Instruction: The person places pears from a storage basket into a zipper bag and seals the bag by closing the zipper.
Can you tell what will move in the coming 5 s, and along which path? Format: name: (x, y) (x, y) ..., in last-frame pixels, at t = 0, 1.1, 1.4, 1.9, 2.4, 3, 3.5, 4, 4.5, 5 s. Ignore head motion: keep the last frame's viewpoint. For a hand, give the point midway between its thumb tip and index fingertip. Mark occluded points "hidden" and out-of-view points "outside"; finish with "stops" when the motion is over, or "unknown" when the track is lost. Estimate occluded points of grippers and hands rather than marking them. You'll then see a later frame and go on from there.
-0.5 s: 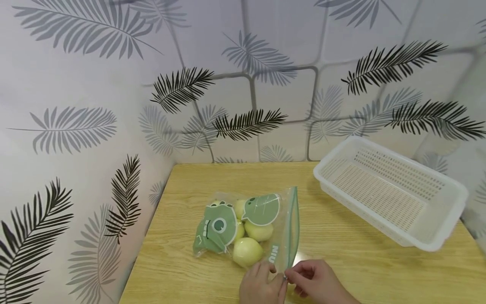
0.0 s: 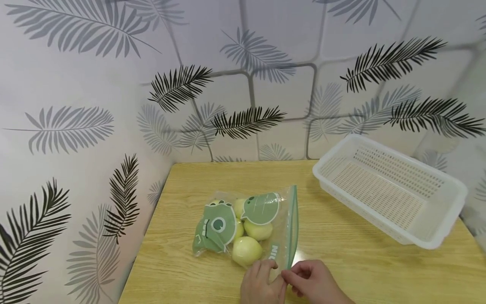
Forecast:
left hand: (281, 265) (283, 268) (283, 270) (283, 271) (284, 272) (285, 273) (286, 273) (283, 265) (276, 256) unknown
right hand: (282, 266) (286, 237) (287, 226) (289, 208) (290, 197) (290, 188) (285, 207) (282, 246) (290, 247) unknown

